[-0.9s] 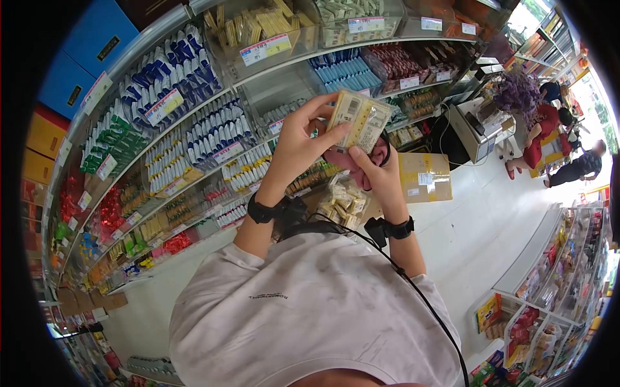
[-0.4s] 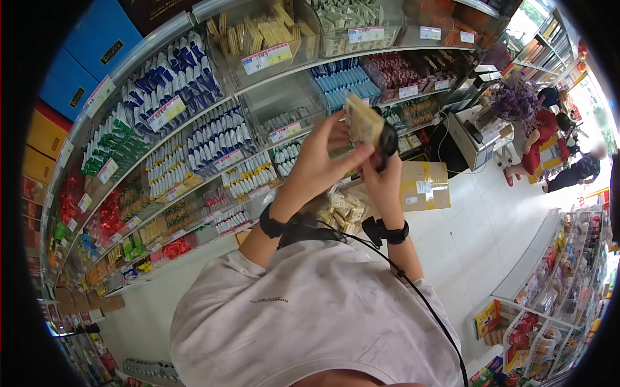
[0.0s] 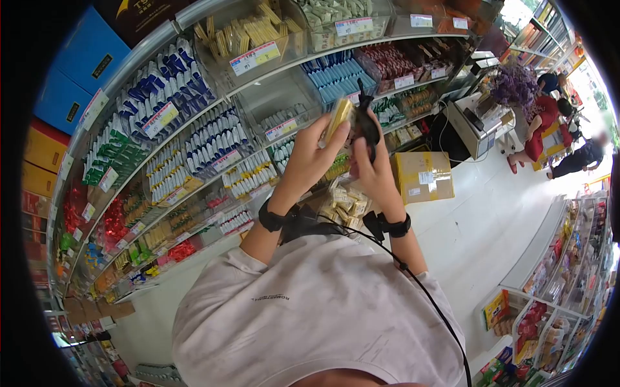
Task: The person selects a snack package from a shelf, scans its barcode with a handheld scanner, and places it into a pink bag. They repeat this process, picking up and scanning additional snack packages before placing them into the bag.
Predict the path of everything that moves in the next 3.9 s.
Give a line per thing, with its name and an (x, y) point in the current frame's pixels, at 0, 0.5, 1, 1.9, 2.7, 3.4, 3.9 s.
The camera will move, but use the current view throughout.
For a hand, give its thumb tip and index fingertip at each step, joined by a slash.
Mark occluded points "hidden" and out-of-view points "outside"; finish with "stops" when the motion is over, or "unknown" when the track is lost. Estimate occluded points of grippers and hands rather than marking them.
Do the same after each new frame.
pale yellow snack package: (338, 121) (360, 133) (378, 128) (387, 143) (377, 170) hidden hidden
pink and black cloth: (364, 131) (394, 151) (396, 161) (418, 153) (395, 180) (364, 202) (389, 180)
left hand: (349, 127)/(346, 123) (355, 120)/(353, 117) (375, 128)/(367, 103) (382, 143)/(383, 113) (349, 148)/(350, 147) (296, 154)/(299, 153) (274, 64)/(281, 66)
right hand: (358, 141)/(363, 114) (380, 141)/(379, 138) (378, 148)/(373, 141) (424, 143)/(414, 155) (388, 170)/(388, 172) (363, 194)/(358, 196) (393, 170)/(385, 170)

